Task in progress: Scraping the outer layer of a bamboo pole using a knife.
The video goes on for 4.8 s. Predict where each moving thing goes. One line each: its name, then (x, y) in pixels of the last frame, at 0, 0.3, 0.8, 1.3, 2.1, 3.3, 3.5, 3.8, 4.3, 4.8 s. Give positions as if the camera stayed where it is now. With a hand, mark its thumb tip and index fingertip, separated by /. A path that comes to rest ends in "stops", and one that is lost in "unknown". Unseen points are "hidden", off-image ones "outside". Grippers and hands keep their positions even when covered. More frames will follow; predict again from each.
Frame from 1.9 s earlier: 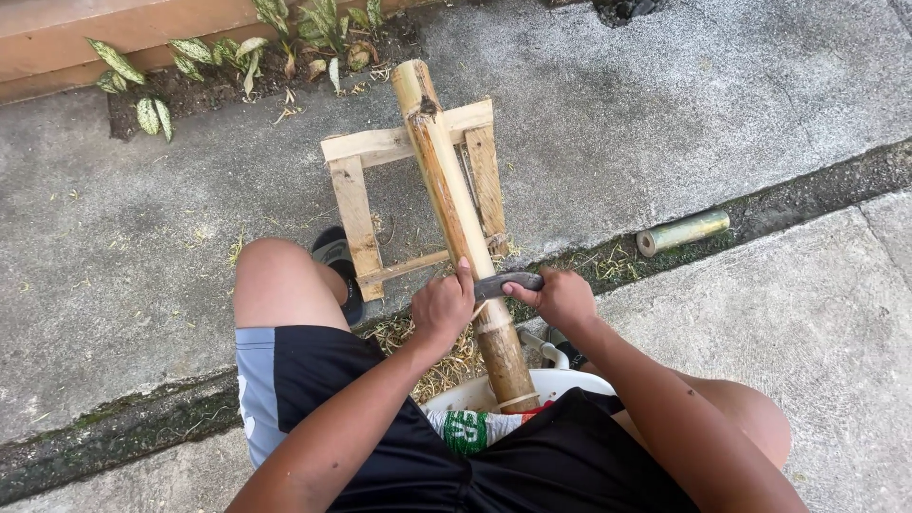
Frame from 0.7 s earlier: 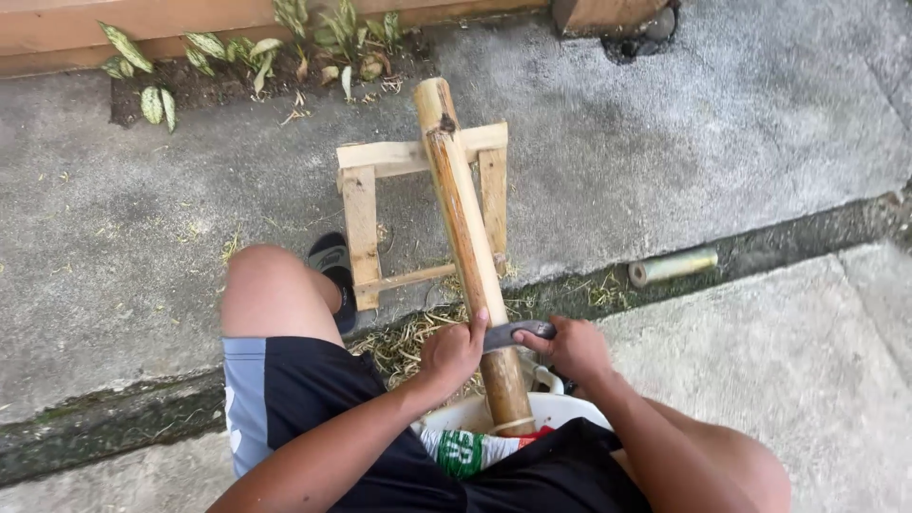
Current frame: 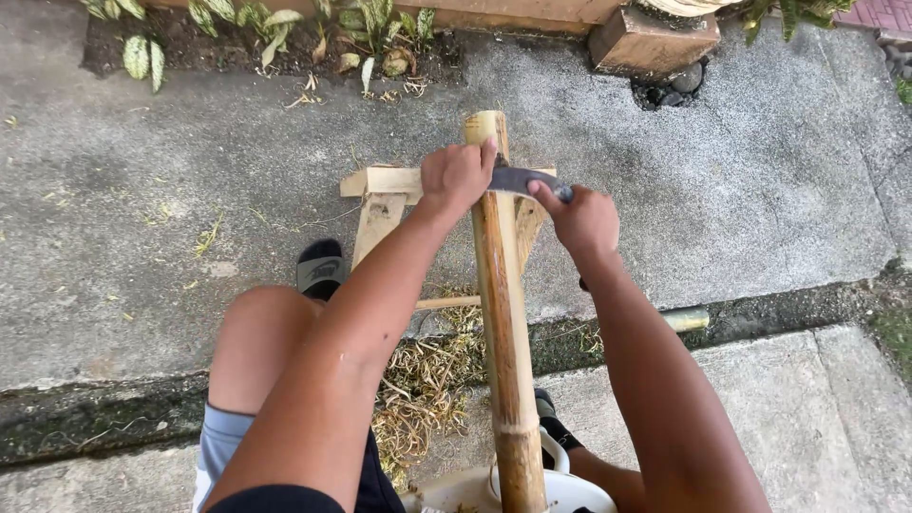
curved steel knife: (527, 180) (521, 160) (522, 170) (525, 164) (528, 178) (529, 229) (529, 240) (531, 254) (536, 291) (541, 343)
left hand: (494, 138)/(480, 175) (492, 116)/(479, 160) (487, 131)/(477, 177) (497, 118)/(483, 162) (492, 141)/(480, 182) (489, 193)/(478, 238) (490, 208)/(478, 243) (494, 222)/(480, 261) (496, 258)/(484, 299) (500, 312)/(489, 351)
right hand: (530, 189)/(565, 217) (523, 171)/(557, 197) (521, 178)/(554, 204) (526, 175)/(557, 202) (526, 191)/(558, 216) (524, 239)/(560, 262) (524, 250)/(560, 271) (525, 264)/(561, 288) (531, 301)/(566, 322) (537, 356)/(572, 369)

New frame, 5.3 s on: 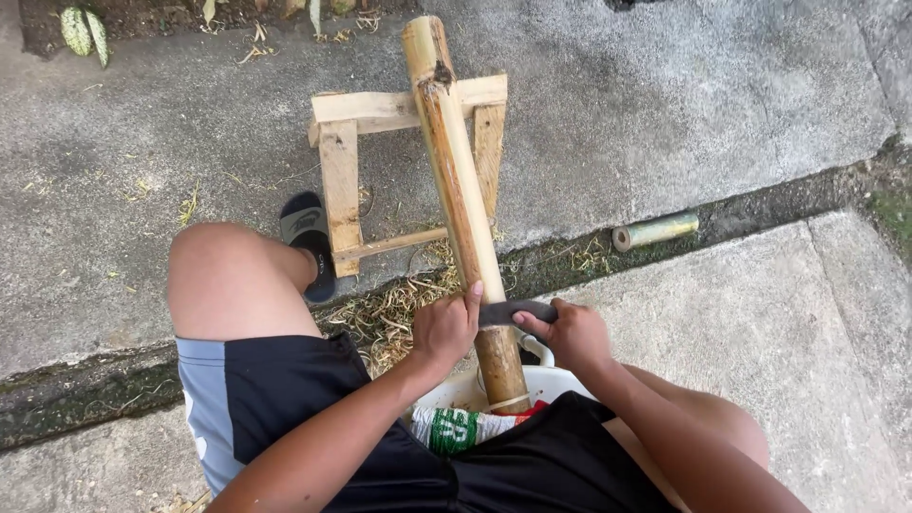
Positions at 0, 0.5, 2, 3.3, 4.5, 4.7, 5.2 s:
curved steel knife: (517, 311) (504, 213) (475, 91) (496, 182) (523, 317) (520, 314) (481, 137)
left hand: (479, 286)/(471, 316) (473, 175)/(460, 210) (437, 54)/(434, 99) (450, 150)/(446, 195) (481, 291)/(477, 328) (476, 286)/(473, 327) (446, 97)/(436, 139)
right hand: (516, 322)/(554, 329) (515, 220)/(545, 249) (480, 102)/(524, 130) (496, 192)/(539, 213) (526, 327)/(567, 338) (524, 323)/(564, 334) (484, 144)/(521, 174)

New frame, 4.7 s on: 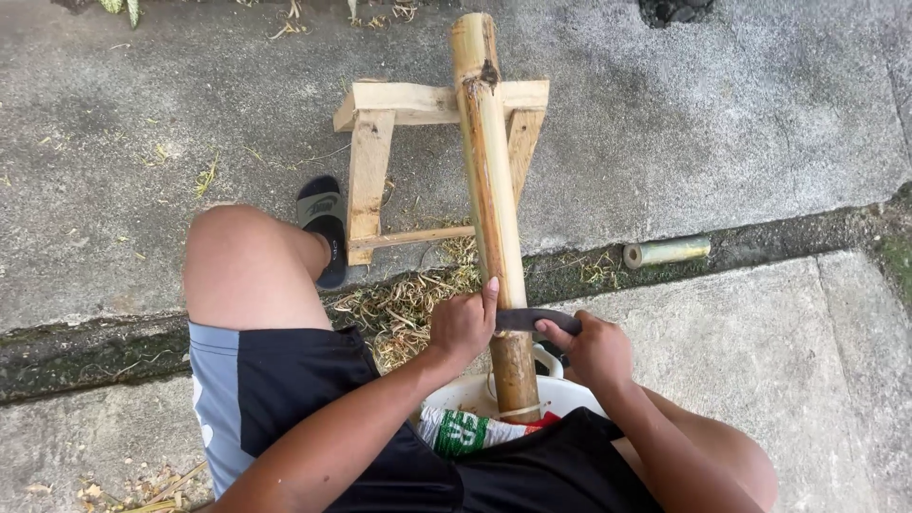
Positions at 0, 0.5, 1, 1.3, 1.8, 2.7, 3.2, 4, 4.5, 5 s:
curved steel knife: (536, 318) (510, 134) (503, 74) (506, 99) (515, 141) (523, 208) (534, 256) (539, 312) (535, 272) (534, 249)
left hand: (495, 286)/(487, 326) (478, 91)/(463, 133) (469, 30)/(459, 74) (469, 58)/(460, 103) (476, 104)/(466, 145) (484, 175)/(474, 215) (495, 226)/(484, 258) (505, 278)/(493, 310) (500, 239)/(487, 268) (499, 215)/(486, 249)
right hand: (539, 327)/(578, 341) (513, 143)/(547, 176) (506, 82)/(548, 114) (508, 109)/(549, 137) (516, 151)/(555, 181) (524, 218)/(562, 239) (535, 266)/(567, 283) (541, 322)/(572, 333) (536, 281)/(566, 291) (535, 259)/(568, 277)

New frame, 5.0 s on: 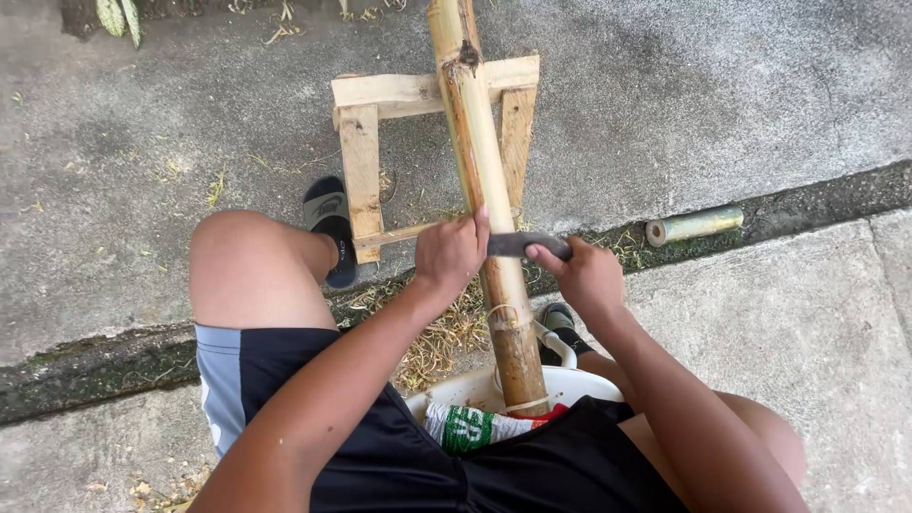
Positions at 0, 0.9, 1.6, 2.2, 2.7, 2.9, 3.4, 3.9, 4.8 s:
curved steel knife: (527, 244) (536, 261) (531, 263) (533, 306) (526, 280) (517, 196) (485, 52) (484, 46) (492, 69)
left hand: (486, 211)/(477, 246) (496, 227)/(485, 258) (491, 229)/(480, 263) (492, 279)/(482, 312) (487, 246)/(482, 281) (478, 161)/(469, 202) (448, 21)/(448, 68) (444, 16)/(447, 63) (446, 39)/(450, 85)
right hand: (529, 254)/(567, 270) (537, 271)/(573, 285) (533, 272)/(572, 285) (537, 320)/(580, 328) (533, 289)/(569, 304) (526, 206)/(562, 233) (487, 59)/(540, 76) (485, 54)/(539, 73) (497, 83)/(548, 105)

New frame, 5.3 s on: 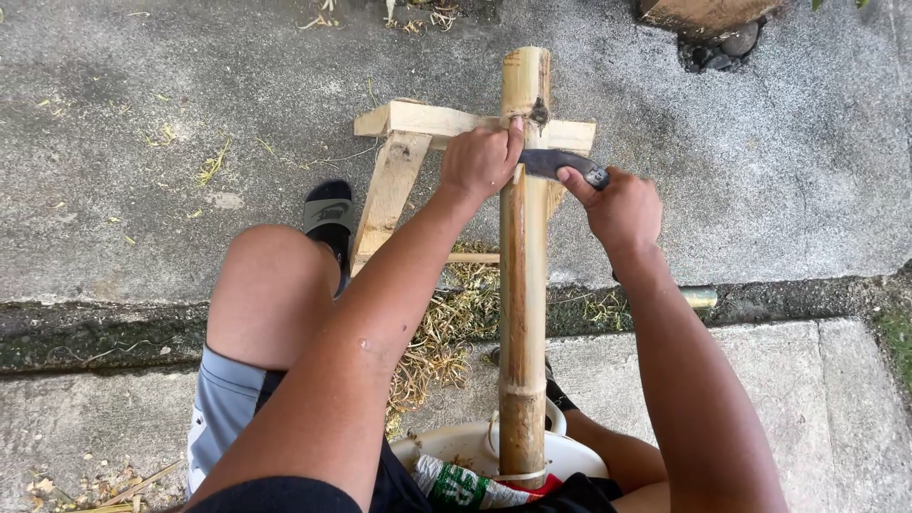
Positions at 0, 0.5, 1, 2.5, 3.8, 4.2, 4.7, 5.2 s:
curved steel knife: (557, 162) (558, 193) (553, 224) (554, 364) (560, 296) (560, 343) (558, 300) (557, 358)
left hand: (520, 123)/(503, 168) (518, 152)/(502, 188) (510, 181)/(496, 225) (518, 328)/(499, 356) (526, 259)/(510, 292) (523, 312)/(509, 350) (525, 264)/(507, 303) (526, 325)/(508, 353)
right hand: (559, 177)/(606, 207) (558, 209)/(604, 238) (553, 238)/(597, 264) (555, 376)/(594, 390) (561, 306)/(602, 326) (563, 353)/(598, 372) (557, 312)/(598, 332) (556, 368)/(591, 384)

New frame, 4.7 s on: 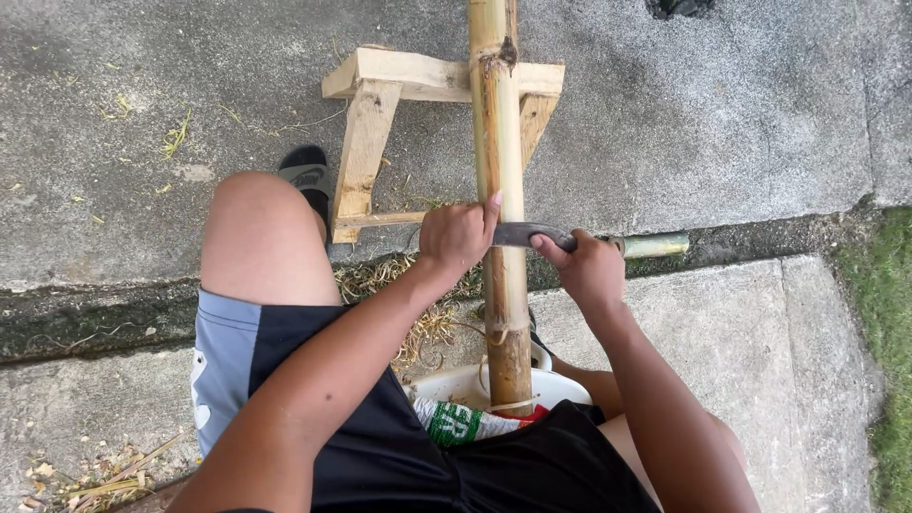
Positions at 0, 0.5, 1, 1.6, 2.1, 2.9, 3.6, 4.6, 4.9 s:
curved steel knife: (533, 234) (535, 290) (532, 255) (536, 232) (537, 244) (535, 287) (535, 285) (530, 216) (524, 82)
left hand: (498, 197)/(484, 241) (503, 258)/(488, 289) (497, 220)/(480, 259) (502, 200)/(484, 236) (502, 207)/(483, 243) (499, 254)/(487, 291) (500, 249)/(488, 280) (493, 172)/(480, 212) (486, 37)/(469, 77)
right hand: (533, 245)/(573, 264) (535, 300)/(569, 314) (533, 265)/(569, 280) (536, 244)/(574, 260) (535, 255)/(570, 270) (538, 296)/(571, 311) (535, 293)/(572, 307) (533, 229)/(568, 252) (525, 94)/(569, 123)

